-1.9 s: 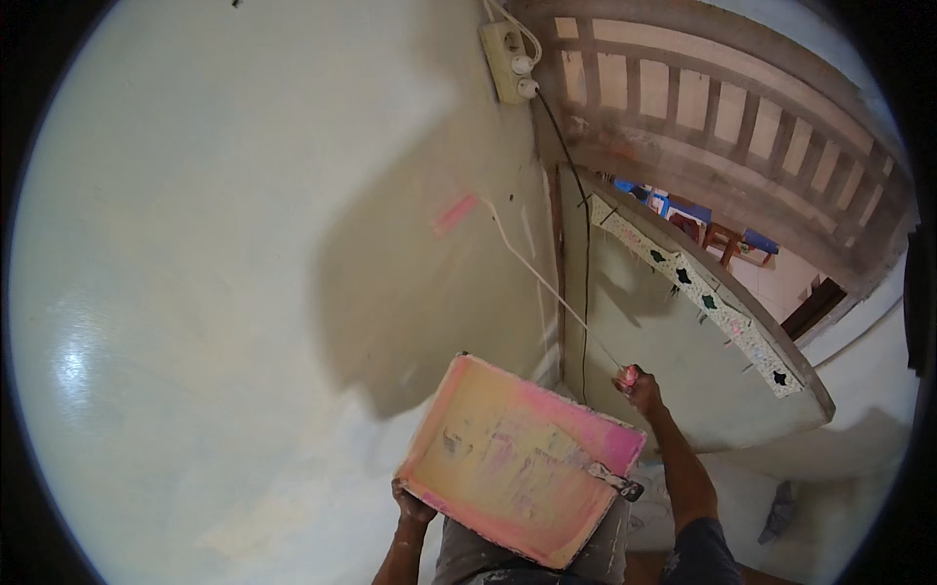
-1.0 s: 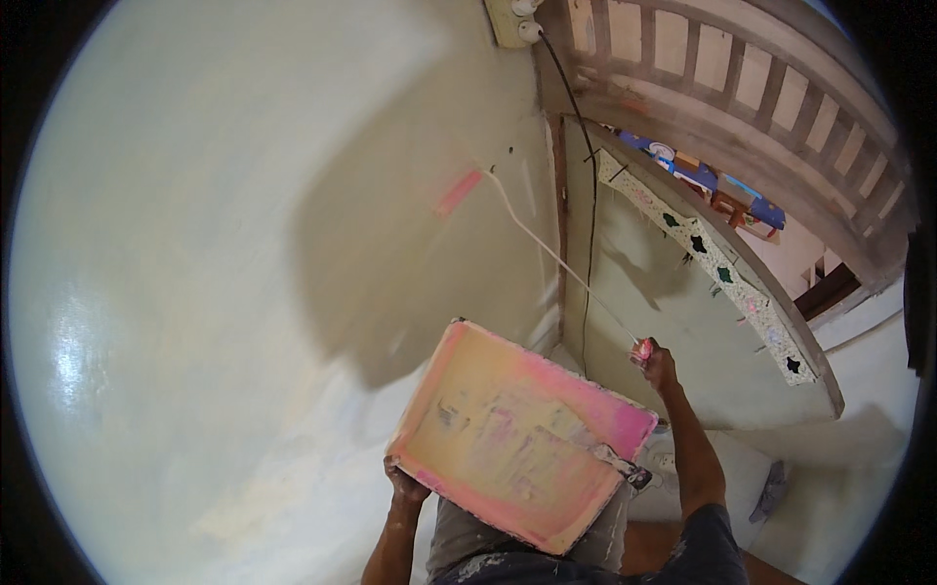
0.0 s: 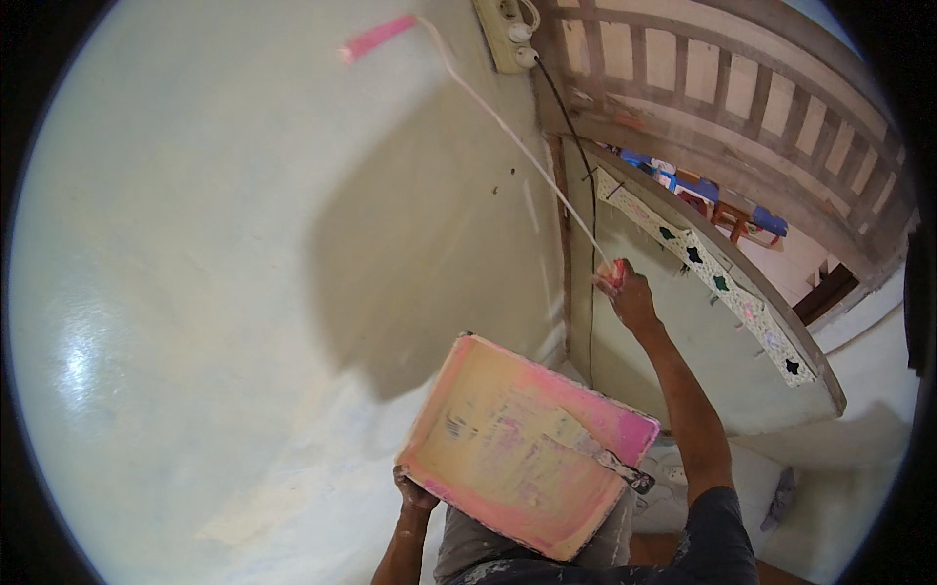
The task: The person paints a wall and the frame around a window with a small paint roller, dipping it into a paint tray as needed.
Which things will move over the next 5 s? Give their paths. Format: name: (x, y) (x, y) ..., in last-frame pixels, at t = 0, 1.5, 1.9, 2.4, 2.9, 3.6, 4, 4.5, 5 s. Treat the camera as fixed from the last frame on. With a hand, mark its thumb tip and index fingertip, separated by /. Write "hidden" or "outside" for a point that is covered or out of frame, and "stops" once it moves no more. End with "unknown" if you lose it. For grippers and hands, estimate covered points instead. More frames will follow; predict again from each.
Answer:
small pink paint roller with long red-grip handle: (520, 146) (556, 203) (545, 120) (563, 241) (550, 330) (521, 309) (558, 252) (649, 354) (601, 457)
left hand: (401, 464)/(424, 438) (402, 467)/(424, 441) (397, 466)/(425, 442) (403, 458)/(430, 434) (405, 467)/(425, 443) (403, 468)/(424, 443) (407, 458)/(432, 437) (428, 460)/(448, 440) (422, 461)/(443, 442)
right hand: (597, 281)/(615, 275) (625, 323)/(625, 329) (611, 248)/(623, 243) (638, 349)/(632, 351) (633, 428)/(632, 428) (600, 392)/(611, 394) (641, 365)/(652, 353) (769, 486)/(782, 471) (720, 540)/(737, 519)

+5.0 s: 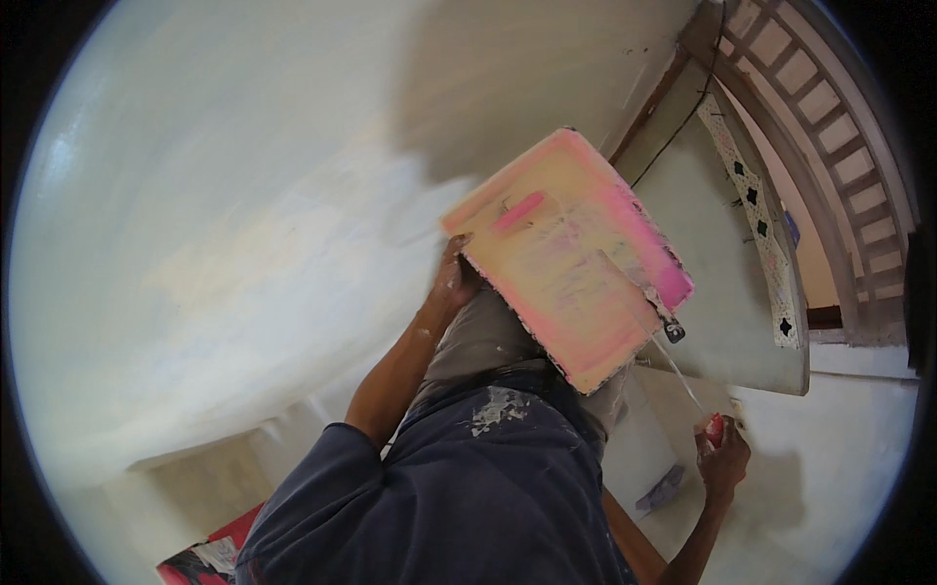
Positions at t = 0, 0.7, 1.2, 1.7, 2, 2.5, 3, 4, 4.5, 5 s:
small pink paint roller with long red-grip handle: (627, 304) (603, 312) (645, 347) (657, 354) (664, 366) (639, 347) (650, 359) (490, 281) (442, 295) (428, 301)
left hand: (466, 231)/(489, 225) (463, 229)/(491, 225) (465, 232)/(488, 223) (470, 239)/(487, 232) (473, 249)/(483, 247) (441, 240)/(445, 243) (424, 256)/(431, 257) (511, 336)/(528, 338) (455, 298)/(469, 302) (418, 281)/(432, 283)
right hand: (701, 433)/(719, 420) (697, 444)/(718, 429) (726, 473)/(740, 464) (741, 484)/(747, 489) (746, 497)/(751, 511) (715, 483)/(720, 493) (708, 482)/(719, 481) (632, 420)/(641, 395) (531, 425)/(545, 405) (471, 396)/(480, 397)

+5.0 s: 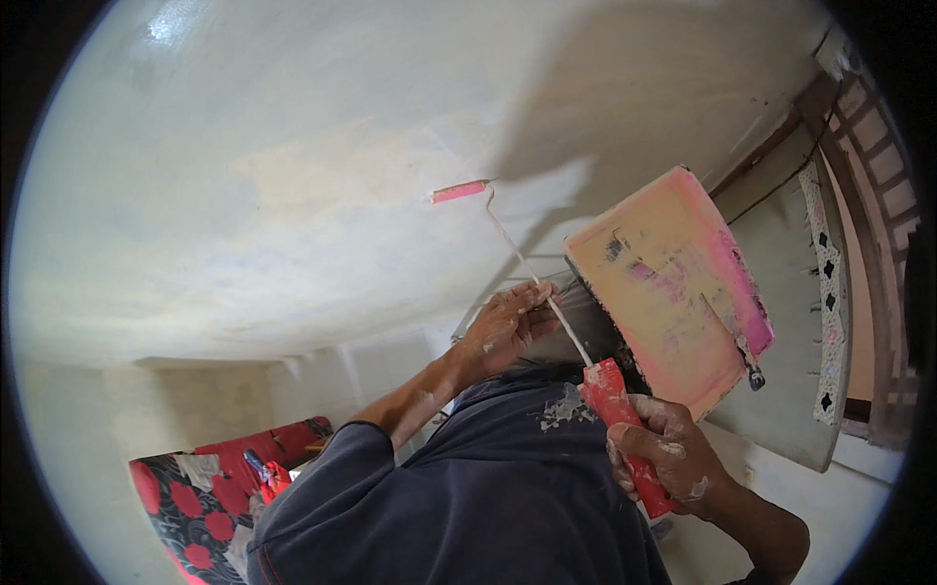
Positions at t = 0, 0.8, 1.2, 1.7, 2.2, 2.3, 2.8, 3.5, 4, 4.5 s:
small pink paint roller with long red-grip handle: (561, 316) (552, 295) (580, 276) (539, 294) (526, 306) (529, 297) (568, 278) (594, 314) (591, 316) (606, 339)
left hand: (539, 287)/(551, 292) (522, 259)/(542, 261) (579, 256)/(610, 271) (517, 262)/(529, 264) (512, 264)/(533, 267) (502, 259)/(522, 261) (588, 293)/(619, 301) (586, 289)/(600, 299) (578, 280)/(593, 290) (610, 328)/(622, 337)
right hand: (611, 432)/(606, 430) (633, 445)/(621, 432) (692, 575)/(673, 519) (593, 372)/(583, 378) (625, 476)/(610, 443) (614, 434)/(602, 423) outside/(699, 535) (654, 507)/(643, 481) (651, 478)/(634, 450) (667, 542)/(652, 504)

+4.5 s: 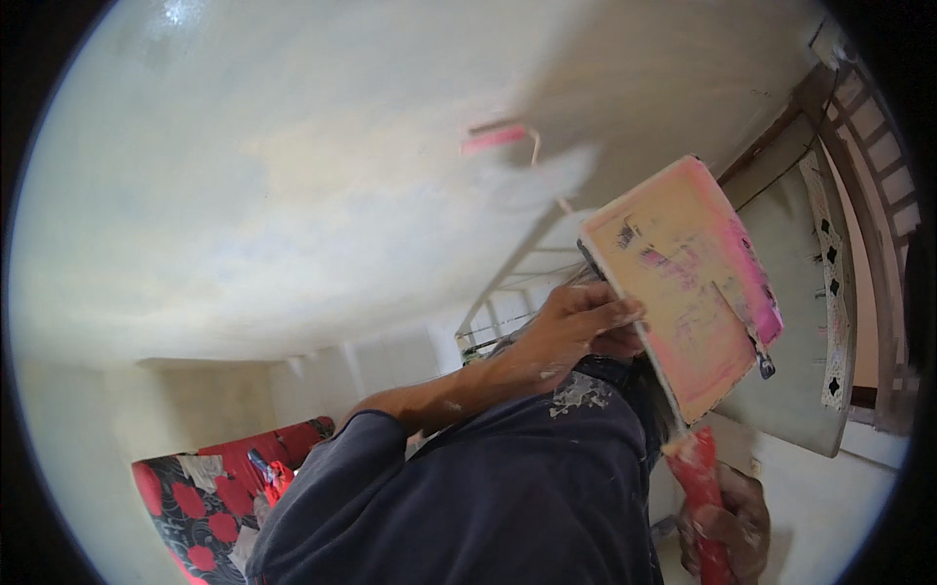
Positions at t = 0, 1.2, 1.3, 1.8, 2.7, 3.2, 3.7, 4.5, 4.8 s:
small pink paint roller with long red-grip handle: (627, 310) (571, 307) (565, 313) (596, 310) (585, 275) (550, 299) (527, 297) (522, 276) (554, 277)
left hand: (629, 301)/(640, 312) (546, 275)/(558, 279) (544, 277)/(556, 281) (577, 276)/(589, 290) (561, 243)/(588, 252) (530, 263)/(552, 263) (509, 261)/(521, 265) (505, 252)/(521, 251) (539, 254)/(551, 258)
right hand: (701, 511)/(680, 477) (628, 433)/(613, 432) (633, 463)/(610, 446) (681, 566)/(654, 497) (727, 564)/(696, 505) (655, 500)/(629, 481) (577, 383)/(569, 391) (579, 335)/(571, 350) (604, 353)/(593, 355)

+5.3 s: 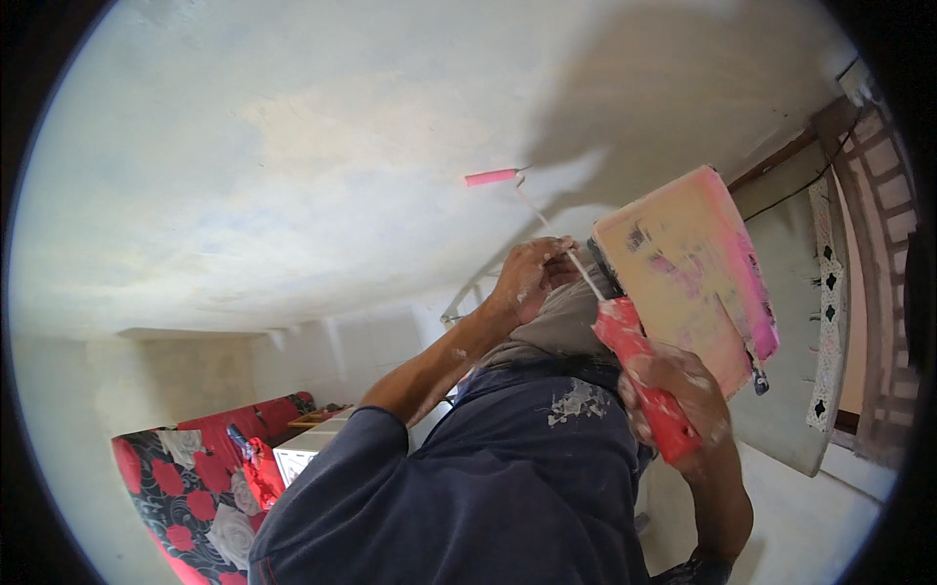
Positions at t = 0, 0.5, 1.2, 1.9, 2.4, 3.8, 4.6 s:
small pink paint roller with long red-grip handle: (580, 269) (595, 273) (648, 268) (651, 282) (734, 309) (711, 288) (697, 298)
left hand: (562, 239)/(573, 245) (572, 243)/(582, 247) (622, 233)/(639, 238) (625, 247)/(634, 252) (723, 282)/(727, 295) (674, 237)/(680, 243) (660, 240)/(666, 246)
right hand: (648, 363)/(625, 369) (650, 355)/(636, 358) (747, 426)/(712, 390) (716, 412)/(686, 393) (776, 506)/(750, 466) (773, 433)/(741, 386) (738, 420)/(711, 380)

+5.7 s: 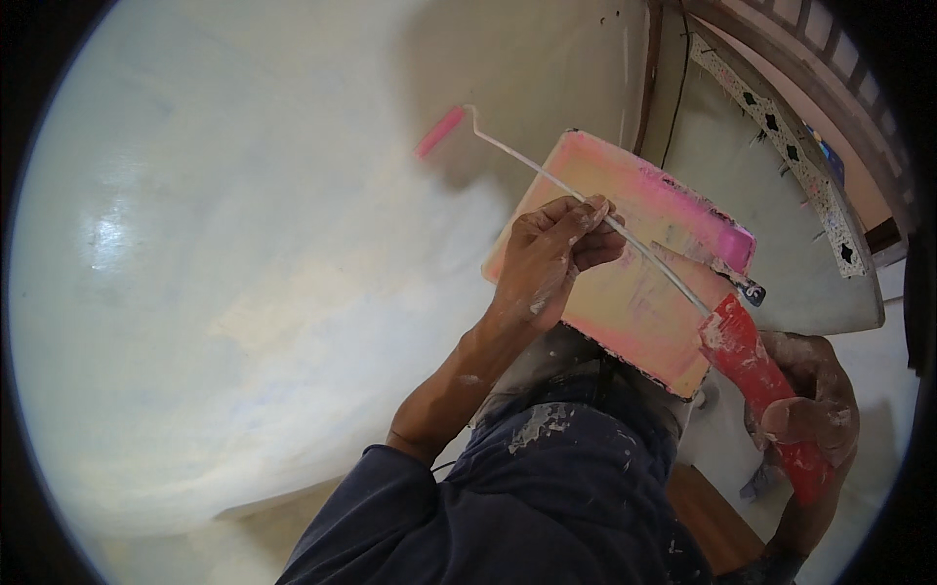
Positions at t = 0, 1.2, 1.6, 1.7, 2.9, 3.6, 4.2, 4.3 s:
small pink paint roller with long red-grip handle: (627, 235) (687, 159) (735, 137) (726, 149) (681, 286) (710, 337) (701, 333) (710, 337)
pink paint tray: (627, 260) (627, 260) (630, 253) (629, 255) (633, 225) (633, 231) stops
left hand: (588, 203)/(602, 213) (493, 279)/(455, 270) (510, 270)/(526, 265) (510, 269)/(527, 258) (519, 180)/(538, 175) stops
right hand: (771, 401)/(731, 346) (713, 412)/(724, 395) (710, 381)/(725, 361) (711, 383)/(725, 365) (758, 456)/(782, 422) (785, 510)/(809, 474) (783, 502)/(805, 467) (788, 504)/(809, 474)

